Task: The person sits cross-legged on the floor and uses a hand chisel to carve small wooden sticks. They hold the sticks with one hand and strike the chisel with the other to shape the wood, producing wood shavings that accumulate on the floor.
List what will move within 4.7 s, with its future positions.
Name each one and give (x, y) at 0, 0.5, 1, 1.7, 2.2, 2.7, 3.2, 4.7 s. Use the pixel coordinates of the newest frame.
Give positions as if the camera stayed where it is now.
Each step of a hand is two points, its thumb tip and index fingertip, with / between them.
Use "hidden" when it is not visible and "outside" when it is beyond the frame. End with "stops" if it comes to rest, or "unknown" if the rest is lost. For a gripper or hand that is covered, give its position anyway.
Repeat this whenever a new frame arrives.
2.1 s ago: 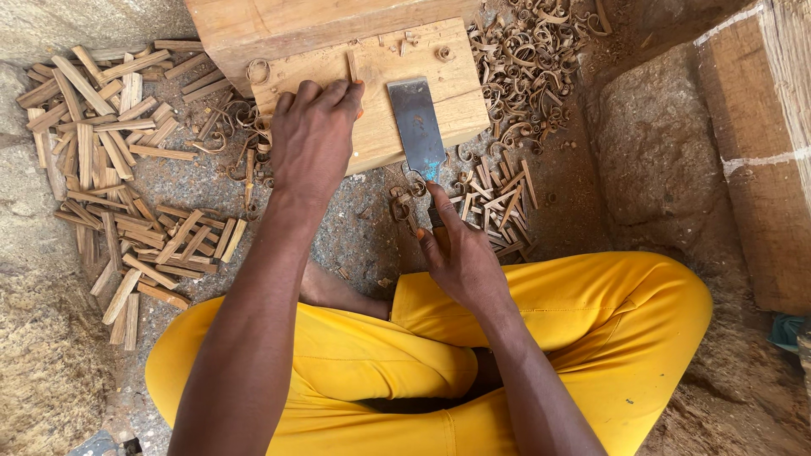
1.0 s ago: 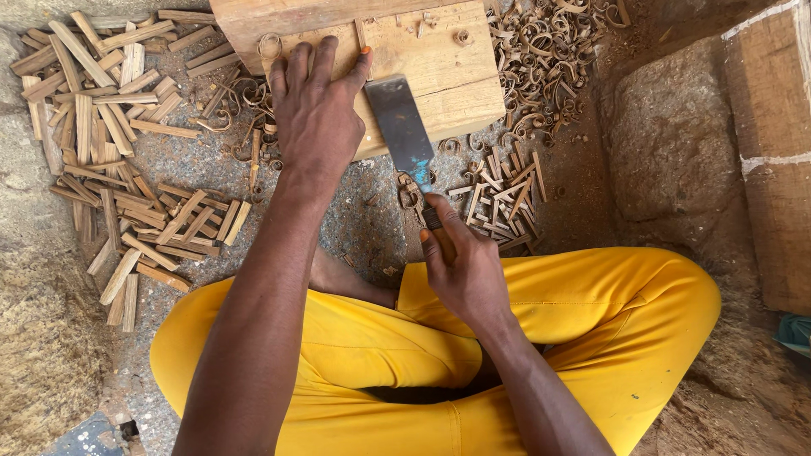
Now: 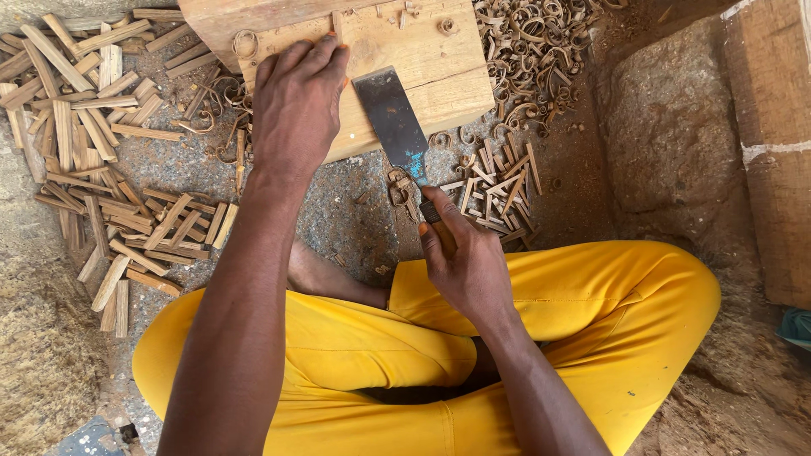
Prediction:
wide chisel with wooden handle: (413, 162) (415, 161) (417, 161) (412, 162) (411, 162) (410, 162) (401, 163) (394, 165)
right hand: (424, 228)/(426, 189) (426, 226)/(428, 186) (426, 226)/(428, 187) (423, 229)/(426, 190) (423, 228)/(424, 189) (420, 230)/(422, 188) (415, 231)/(415, 190) (410, 229)/(406, 189)

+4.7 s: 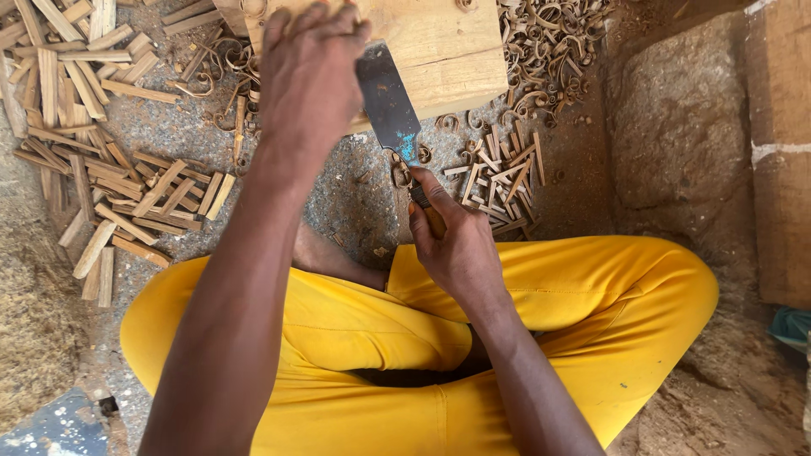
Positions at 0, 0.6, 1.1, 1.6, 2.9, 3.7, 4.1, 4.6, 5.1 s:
wide chisel with wooden handle: (404, 142) (318, 23) (328, 87) (345, 91) (397, 151) (355, 96) (372, 105) (408, 137) (406, 154)
thin wooden stick: hidden hidden outside outside (300, 46) hidden hidden (276, 31) (286, 35)
left hand: (335, 58)/(364, 32) (336, 81)/(342, 43) (300, 113)/(326, 77) (329, 88)/(346, 42) (302, 62)/(313, 24) (334, 89)/(337, 66) (310, 70)/(317, 30) (329, 62)/(334, 37) (331, 66)/(328, 38)
right hand: (417, 210)/(415, 168) (350, 166)/(348, 137) (339, 151)/(332, 105) (357, 160)/(353, 119) (402, 224)/(411, 181) (350, 189)/(359, 136) (376, 168)/(387, 128) (415, 201)/(418, 156) (406, 218)/(413, 175)

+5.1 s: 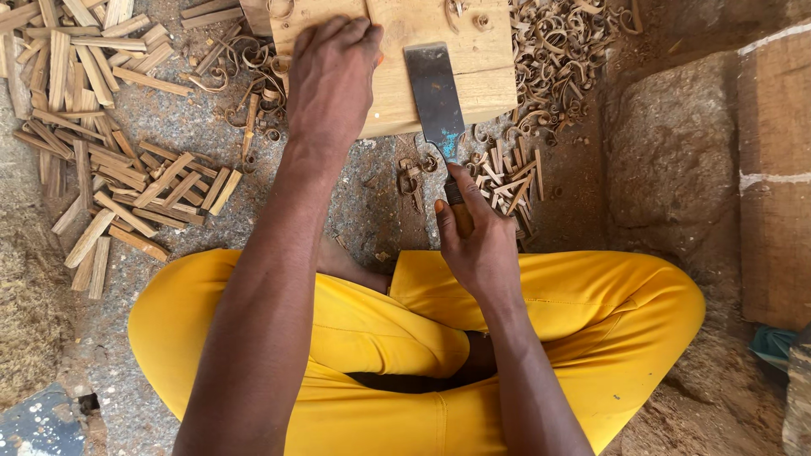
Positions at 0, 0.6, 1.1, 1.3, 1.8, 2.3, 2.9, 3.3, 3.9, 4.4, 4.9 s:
wide chisel with wooden handle: (446, 142) (414, 147) (414, 146) (413, 143) (375, 23) (422, 106) (440, 161) (429, 159) (416, 151) (414, 149) (409, 95)
thin wooden stick: (371, 13) hidden hidden hidden hidden (335, 13) (364, 22) (377, 29) hidden hidden hidden
left hand: (370, 58)/(371, 30) (355, 63)/(372, 26) (358, 62)/(372, 25) (355, 63)/(369, 21) (395, 88)/(388, 70) (357, 56)/(370, 25) (365, 61)/(369, 40) (350, 67)/(375, 38) (361, 66)/(373, 37) (359, 64)/(372, 33) (399, 112)/(392, 80)
right hand: (440, 203)/(451, 163) (421, 216)/(428, 174) (421, 214)/(428, 172) (420, 211)/(427, 170) (401, 168)/(402, 140) (414, 170)/(430, 131) (437, 231)/(449, 190) (428, 223)/(441, 180) (421, 220)/(429, 177) (423, 218)/(427, 177) (407, 192)/(411, 150)

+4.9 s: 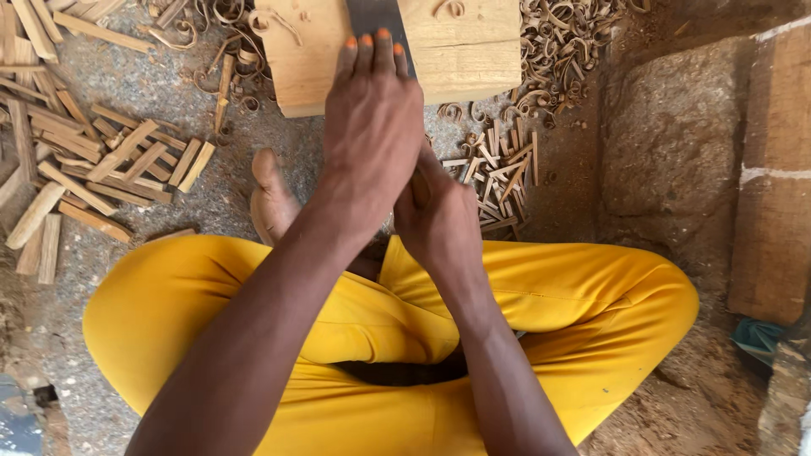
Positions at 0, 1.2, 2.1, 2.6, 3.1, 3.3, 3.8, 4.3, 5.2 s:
wide chisel with wooden handle: (408, 66) (420, 129) (412, 73) (417, 76) (447, 140) (438, 144) (427, 147) (421, 138) (418, 129)
left hand: (394, 85)/(387, 48) (340, 30)/outside (388, 81)/(390, 33) (364, 53)/outside (359, 31)/outside (372, 31)/outside (362, 30)/outside (339, 32)/outside (387, 75)/(403, 39)
right hand: (403, 173)/(408, 128) (419, 198)/(431, 156) (402, 167)/(418, 122) (410, 150)/(423, 110) (448, 204)/(457, 166) (437, 215)/(449, 179) (427, 220)/(439, 182) (422, 210)/(432, 170) (412, 202)/(420, 158)

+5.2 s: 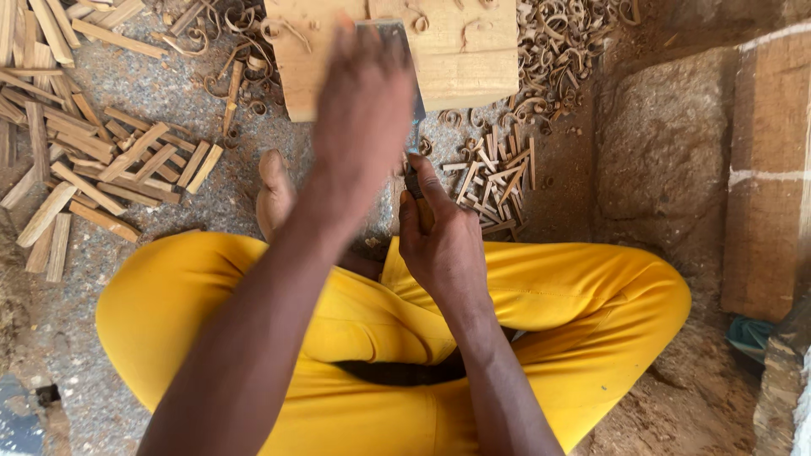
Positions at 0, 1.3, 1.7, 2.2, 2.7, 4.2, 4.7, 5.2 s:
wide chisel with wooden handle: (414, 127) (443, 134) (434, 159) (458, 121) (444, 151) (416, 123) (425, 145) (425, 144)
thin wooden stick: hidden outside (390, 30) (406, 40) (402, 90) hidden hidden hidden
left hand: (385, 77)/(400, 43) outside outside (401, 18)/outside (406, 27)/(416, 0) (510, 143)/(523, 140) outside (194, 146)/(172, 128)
right hand: (409, 197)/(417, 155) (436, 201)/(449, 160) (433, 228)/(440, 183) (459, 192)/(466, 154) (472, 191)/(450, 157) (423, 204)/(426, 197) (428, 209)/(441, 163) (429, 208)/(440, 165)

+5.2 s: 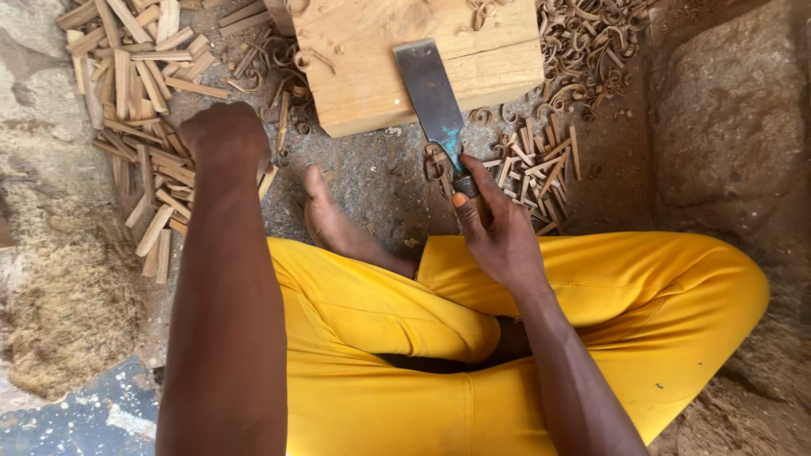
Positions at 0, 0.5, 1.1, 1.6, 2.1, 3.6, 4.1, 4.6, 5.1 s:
wide chisel with wooden handle: (450, 138) (451, 139) (451, 137) (454, 135) (447, 130) (473, 104) (475, 141) (478, 130) (474, 124)
flat pale wooden stick: hidden hidden (260, 173) (255, 127) (384, 27) (354, 9) (354, 19) (380, 19) hidden
left hand: (257, 160)/(240, 145) (275, 171)/(242, 147) (257, 162)/(236, 140) (254, 122)/(250, 109) (368, 5)/outside (344, 1)/outside (337, 5)/(336, 1) (358, 3)/(360, 5) unknown
right hand: (457, 201)/(469, 158) (457, 199)/(469, 157) (458, 199)/(471, 155) (456, 192)/(469, 144) (455, 195)/(467, 155) (478, 167)/(495, 134) (477, 201)/(489, 165) (479, 193)/(494, 154) (474, 188)/(489, 152)

